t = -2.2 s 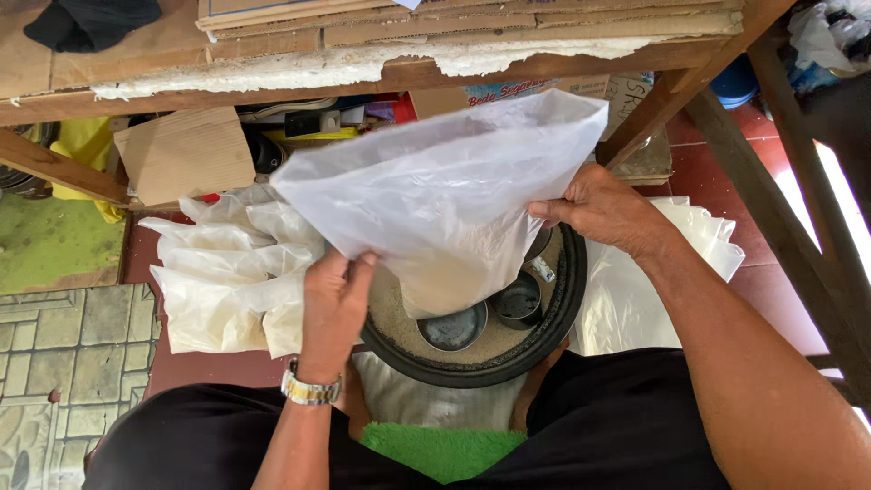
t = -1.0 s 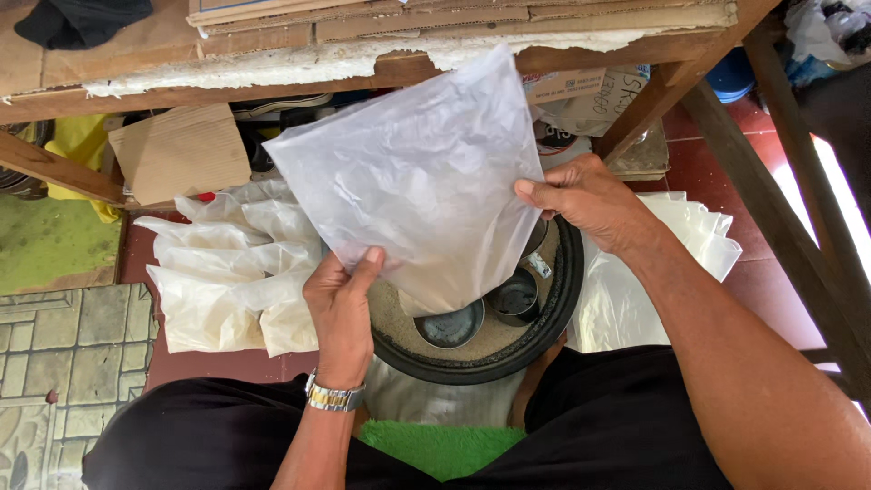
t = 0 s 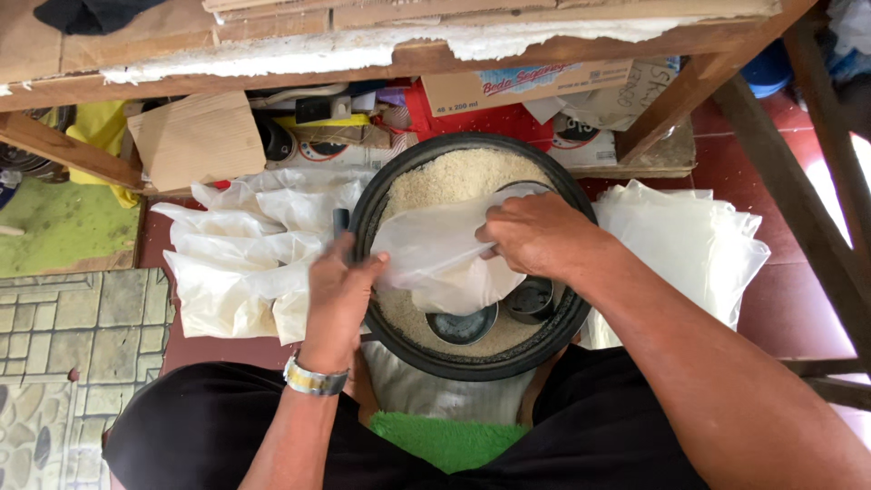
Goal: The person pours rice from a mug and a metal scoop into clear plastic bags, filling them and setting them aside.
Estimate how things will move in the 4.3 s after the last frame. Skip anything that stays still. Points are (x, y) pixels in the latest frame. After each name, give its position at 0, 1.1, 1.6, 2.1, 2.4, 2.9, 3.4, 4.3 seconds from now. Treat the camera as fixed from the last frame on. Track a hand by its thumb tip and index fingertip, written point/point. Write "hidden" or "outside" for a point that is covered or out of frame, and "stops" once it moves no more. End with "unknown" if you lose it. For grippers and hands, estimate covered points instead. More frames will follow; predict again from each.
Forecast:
clear plastic bag of rice: (446, 256) (465, 263) (448, 262) (427, 234) (408, 218) (356, 249) (375, 241) (251, 266)
left hand: (388, 257)/(355, 236) (426, 262)/(435, 259) (402, 256)/(409, 260) (321, 191)/(338, 181) (385, 268)/(422, 258) (327, 243)/(387, 214) (316, 240)/(381, 210) (261, 263)/(334, 218)
right hand: (482, 255)/(500, 247) (493, 240)/(509, 243) (502, 228)/(511, 239) (494, 203)/(500, 234) (468, 221)/(473, 247) (375, 273)/(390, 253) (413, 242)/(426, 282) (275, 306)/(281, 269)

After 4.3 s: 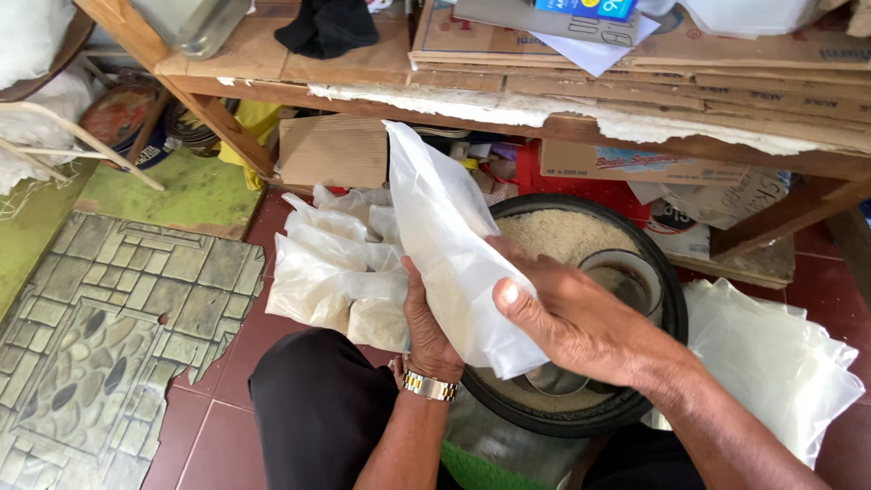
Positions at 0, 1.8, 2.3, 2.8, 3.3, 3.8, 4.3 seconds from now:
clear plastic bag of rice: (452, 256) (226, 322) (285, 307) (304, 304) stops
large metal measuring cup: (555, 374) (555, 374) (555, 374) (555, 374) (555, 374) (561, 355) (544, 314)
left hand: (406, 260)/(467, 240) (231, 331)/(259, 331) (286, 326)/(305, 343) (240, 341)/(237, 358) (468, 247)/(475, 234) (535, 335)/(516, 332) (518, 313)/(515, 332)

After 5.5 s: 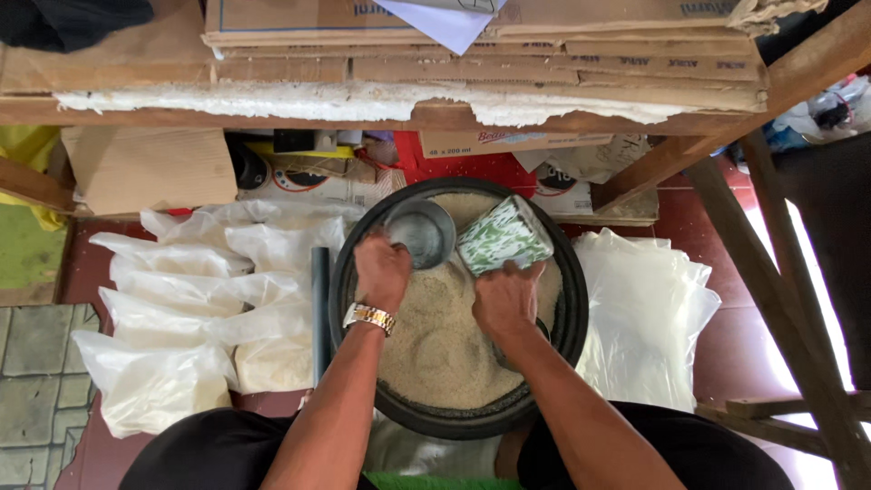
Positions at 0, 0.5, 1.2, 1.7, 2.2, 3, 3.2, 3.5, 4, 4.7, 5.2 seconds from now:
green and white enamel mug: (505, 237) (524, 228) (488, 265) (479, 269) (476, 275) (512, 271) (515, 270) (512, 268) (518, 267) (520, 290) (504, 300)
large metal measuring cup: (419, 233) (402, 231) (413, 234) (426, 236) stops
small dark metal measuring cup: (504, 354) (504, 354) (504, 354) (504, 354) (504, 354) (504, 354) (526, 335) (497, 353) (453, 343) (443, 329) (444, 326)
left hand: (394, 249)/(389, 238) (375, 245)/(376, 244) (393, 250)/(396, 253) (398, 289)/(374, 272) (416, 291)/(396, 284) (495, 341)/(477, 347) (502, 339)/(490, 338) (470, 349)/(470, 338) (420, 334)/(425, 321) (417, 331)/(412, 313) (418, 338)/(415, 333)
right hand: (486, 295)/(488, 298) (506, 282)/(506, 283) (482, 309)/(491, 316) (464, 317)/(469, 322) (463, 315)/(476, 319) (537, 266)/(571, 285) (536, 267)/(572, 289) (534, 266)/(571, 285) (545, 265)/(569, 281) (537, 280)/(579, 299) (521, 294)/(559, 312)

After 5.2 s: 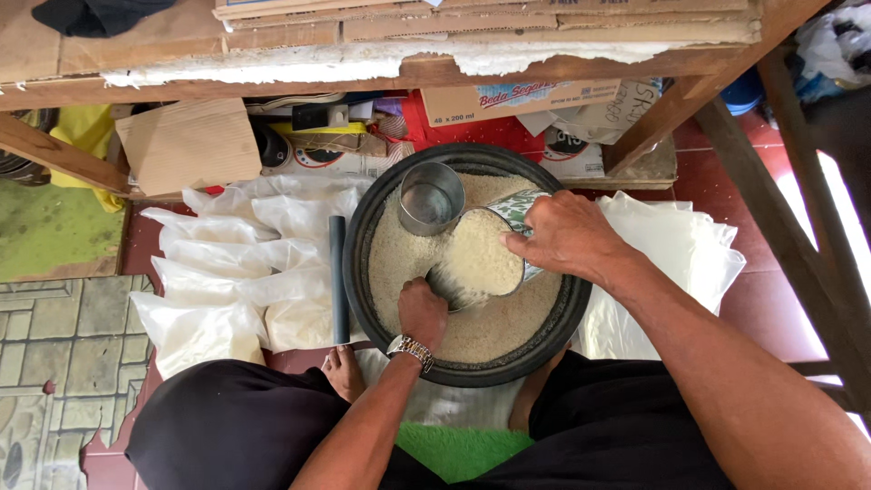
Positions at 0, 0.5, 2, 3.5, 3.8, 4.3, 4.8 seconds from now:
green and white enamel mug: (495, 246) (504, 238) (509, 222) (508, 204) (501, 203) (504, 212) (499, 218)
left hand: (427, 299)/(425, 295) (432, 298)/(435, 306) (315, 206)/(315, 222) (339, 166)/(345, 166) (341, 164)/(344, 165) (336, 173)/(339, 177) (353, 176)/(358, 184)
right hand: (508, 237)/(546, 252) (502, 235)/(536, 242) (484, 252)/(528, 262) (478, 261)/(517, 257) (472, 269)/(506, 260) (481, 274)/(505, 272) (478, 281)/(501, 281)

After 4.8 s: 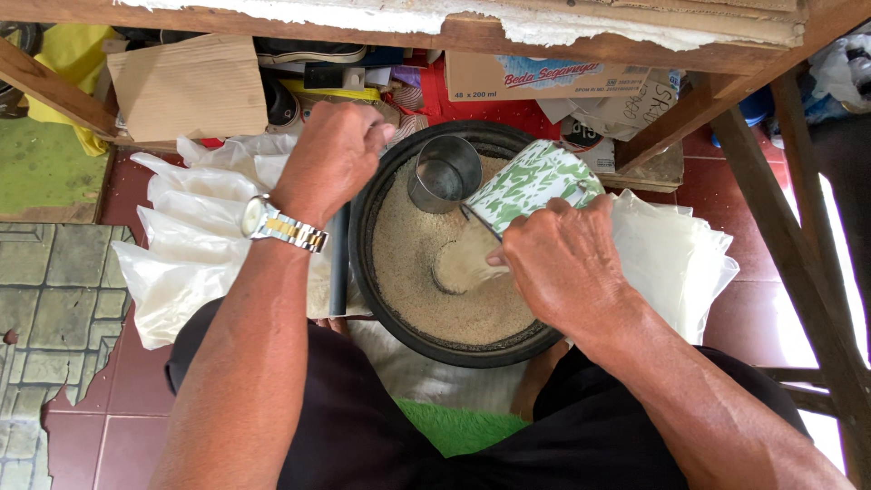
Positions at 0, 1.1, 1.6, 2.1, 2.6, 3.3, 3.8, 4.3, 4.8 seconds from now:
green and white enamel mug: (532, 192) (543, 252) (529, 272) stops
left hand: (386, 131)/(388, 142) (387, 133)/(381, 148) (380, 150)/(375, 155) (387, 150)/(385, 146) (394, 148)/(393, 142) (377, 140)/(374, 137) (364, 158)/(361, 167) (348, 214)/(338, 218) (335, 270)/(332, 268)
right hand: (511, 253)/(533, 254) (572, 260)/(590, 272) (562, 281)/(571, 292) (570, 241)/(577, 245) (523, 201)/(524, 214) (517, 173)/(518, 182) (542, 202)/(546, 199) (574, 231)/(563, 232) (561, 207)/(558, 209)

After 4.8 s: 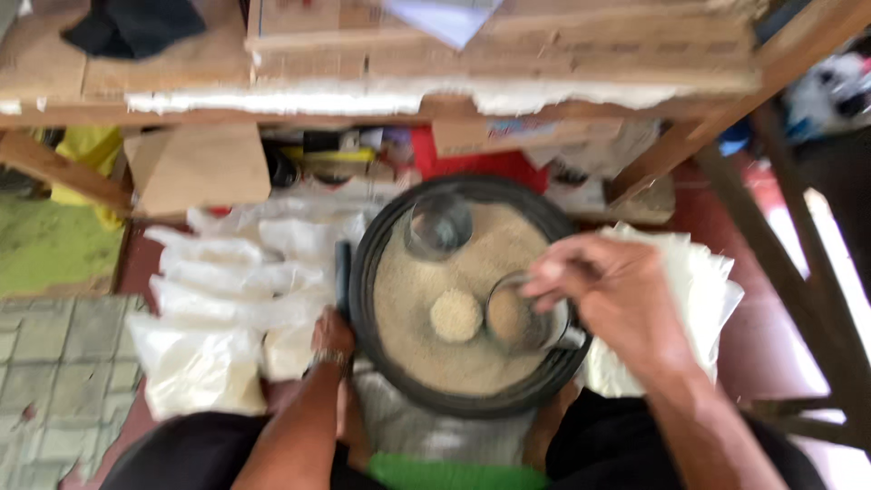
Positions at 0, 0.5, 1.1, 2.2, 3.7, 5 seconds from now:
large metal measuring cup: (438, 226) (438, 226) (438, 226) (438, 226) (438, 226) (453, 242)
gray plastic pipe: (343, 302) (312, 308) (439, 318) (454, 326) (352, 291) (366, 289)
left hand: (338, 323)/(335, 321) (327, 327)/(307, 327) (420, 356)/(406, 342) (438, 367)/(436, 362) (350, 287)/(340, 286) (422, 248)/(412, 254)
right hand: (541, 266)/(538, 267) (518, 264)/(522, 252) (533, 255)/(538, 247) (520, 261)/(516, 265) (559, 238)/(551, 248) (575, 229)/(565, 251)

